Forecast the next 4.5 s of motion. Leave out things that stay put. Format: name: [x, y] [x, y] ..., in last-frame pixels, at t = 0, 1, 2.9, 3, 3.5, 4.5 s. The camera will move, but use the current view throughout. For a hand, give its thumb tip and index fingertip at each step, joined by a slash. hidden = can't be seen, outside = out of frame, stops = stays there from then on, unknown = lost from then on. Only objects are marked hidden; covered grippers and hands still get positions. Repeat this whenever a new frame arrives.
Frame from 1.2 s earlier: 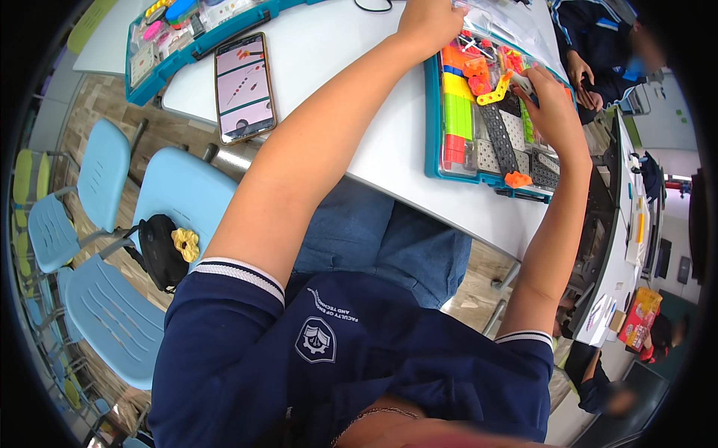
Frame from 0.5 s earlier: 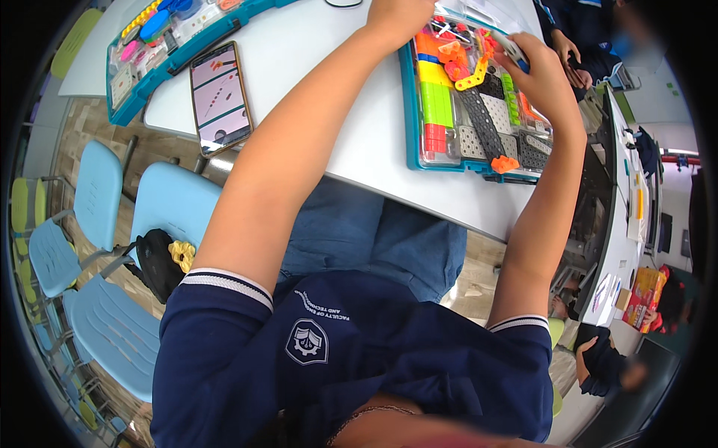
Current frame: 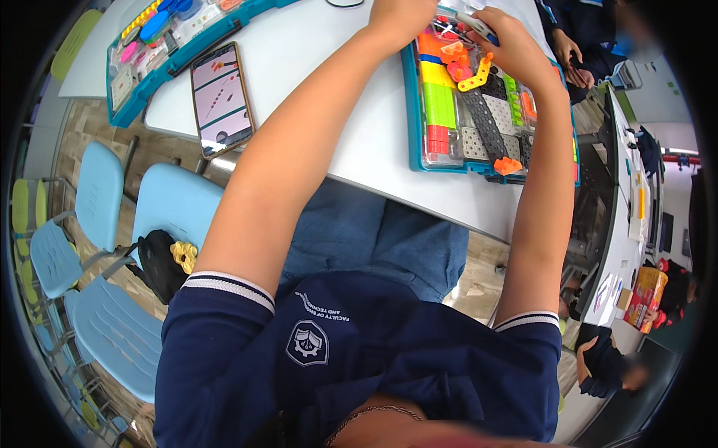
gray and blue plastic pliers tool: [478, 28] [479, 30] [518, 72] stops
left hand: outside outside [422, 5]/outside [423, 5]/outside [460, 33]/[449, 17] [459, 32]/[453, 26]
right hand: [472, 35]/[473, 19] [476, 34]/[474, 17] [503, 72]/[515, 53] [503, 72]/[515, 52] [503, 69]/[518, 46] [504, 70]/[515, 61]

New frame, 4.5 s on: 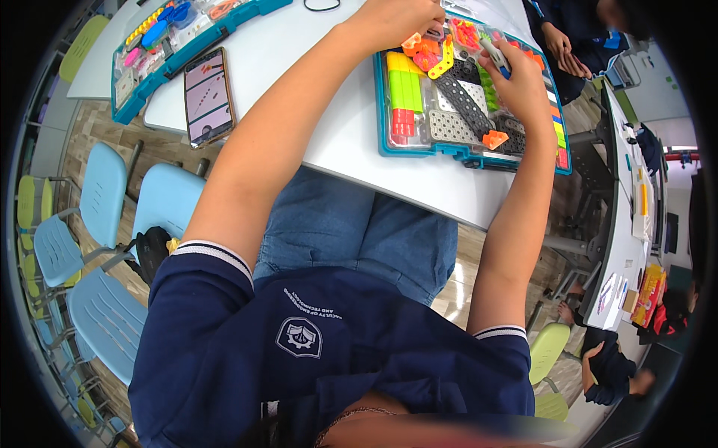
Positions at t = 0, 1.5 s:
gray and blue plastic pliers tool: [495, 55] [459, 24]
left hand: [430, 24]/[425, 20] [442, 18]/[444, 12]
right hand: [480, 59]/[492, 49] [446, 37]/[460, 28]

